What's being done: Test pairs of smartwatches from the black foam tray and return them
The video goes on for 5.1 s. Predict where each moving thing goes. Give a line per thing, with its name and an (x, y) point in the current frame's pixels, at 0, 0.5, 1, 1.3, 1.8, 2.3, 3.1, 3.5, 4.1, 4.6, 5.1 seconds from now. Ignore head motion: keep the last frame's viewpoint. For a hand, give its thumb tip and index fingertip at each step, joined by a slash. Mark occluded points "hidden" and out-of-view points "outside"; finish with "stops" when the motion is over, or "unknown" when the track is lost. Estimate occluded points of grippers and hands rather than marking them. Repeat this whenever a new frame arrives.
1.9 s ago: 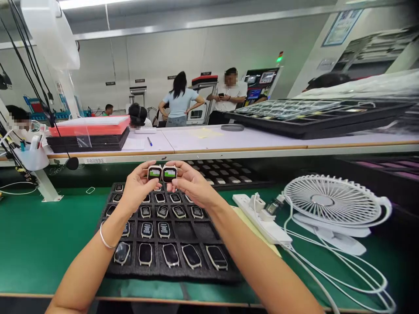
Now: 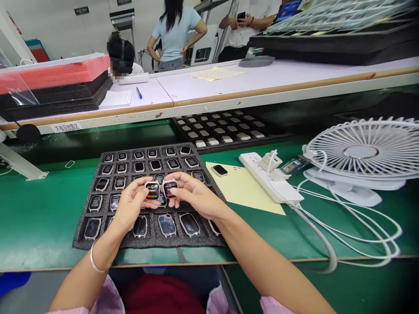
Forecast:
silver square smartwatch: (152, 190) (159, 191) (186, 198) (184, 200) (184, 200) (184, 200) hidden hidden hidden hidden hidden
silver square smartwatch: (170, 188) (182, 182) (204, 191) (208, 196) stops
silver square smartwatch: (92, 228) (92, 228) (92, 228) (92, 228) (95, 227) (114, 211) (141, 191) stops
silver square smartwatch: (109, 224) (109, 224) (109, 224) (111, 225) (113, 227) (132, 213) (153, 190) stops
left hand: (152, 187)/(151, 179) (169, 203)/(160, 178) (189, 207)/(188, 189) (156, 208)/(153, 189) (98, 228)/(91, 225) (115, 212)/(118, 199) (147, 194)/(144, 182) stops
right hand: (169, 190)/(165, 181) (186, 188)/(178, 172) (209, 201)/(198, 187) (209, 202)/(200, 187) (111, 233)/(119, 224) (125, 217)/(130, 212) (155, 191)/(149, 183) (158, 191)/(151, 181) stops

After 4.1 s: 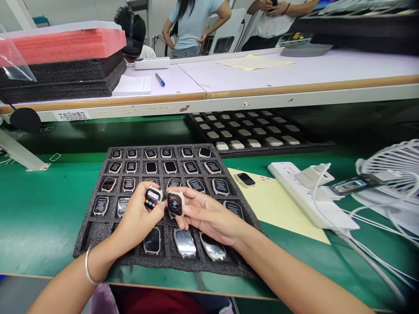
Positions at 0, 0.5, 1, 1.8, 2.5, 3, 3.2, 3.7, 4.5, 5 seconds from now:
silver square smartwatch: (153, 198) (155, 201) (154, 201) (154, 200) (155, 201) (155, 201) (156, 203) (161, 194) (163, 198) (162, 199)
silver square smartwatch: (175, 203) (175, 208) (177, 205) (178, 205) (177, 210) (177, 210) (178, 212) (182, 194) stops
left hand: (162, 202)/(157, 189) (164, 204)/(162, 193) (164, 203)/(161, 192) (164, 204)/(161, 191) (164, 206)/(162, 193) (164, 207)/(162, 192) (165, 207)/(165, 197) (165, 193)/(159, 180) (165, 201)/(160, 188) (166, 200)/(161, 189)
right hand: (183, 208)/(170, 192) (182, 212)/(168, 195) (184, 210)/(170, 193) (186, 209)/(170, 192) (184, 214)/(169, 198) (185, 213)/(169, 197) (186, 216)/(170, 200) (185, 195)/(175, 180) (182, 199)/(174, 186) (181, 204)/(175, 187)

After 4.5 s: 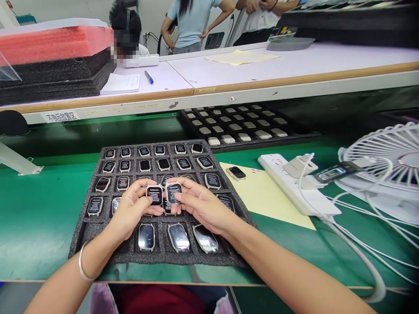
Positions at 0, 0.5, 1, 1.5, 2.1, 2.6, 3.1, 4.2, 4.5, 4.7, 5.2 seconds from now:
silver square smartwatch: (155, 195) (154, 196) (157, 200) (145, 194) (145, 195) (145, 195) (146, 195) (145, 194) (145, 195) (151, 192) (155, 196)
right hand: (173, 195)/(166, 183) (172, 200)/(166, 184) (173, 187)/(168, 188) (172, 192)/(166, 187) (171, 193)/(166, 189) (171, 194)/(165, 190) (170, 195)/(164, 191) (170, 195)/(164, 191) (171, 195)/(165, 191) (172, 193)/(165, 190) (172, 205)/(165, 188)

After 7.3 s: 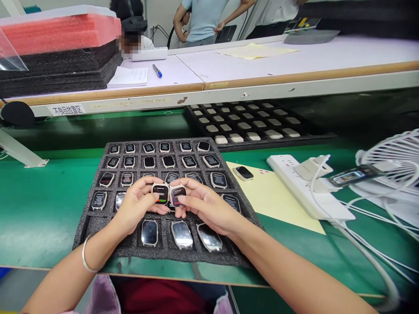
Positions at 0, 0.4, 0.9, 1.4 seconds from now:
silver square smartwatch: (178, 195) (177, 191) (177, 208) outside
right hand: (175, 198)/(170, 187) (177, 199)/(171, 183) (178, 229)/(169, 188) unknown

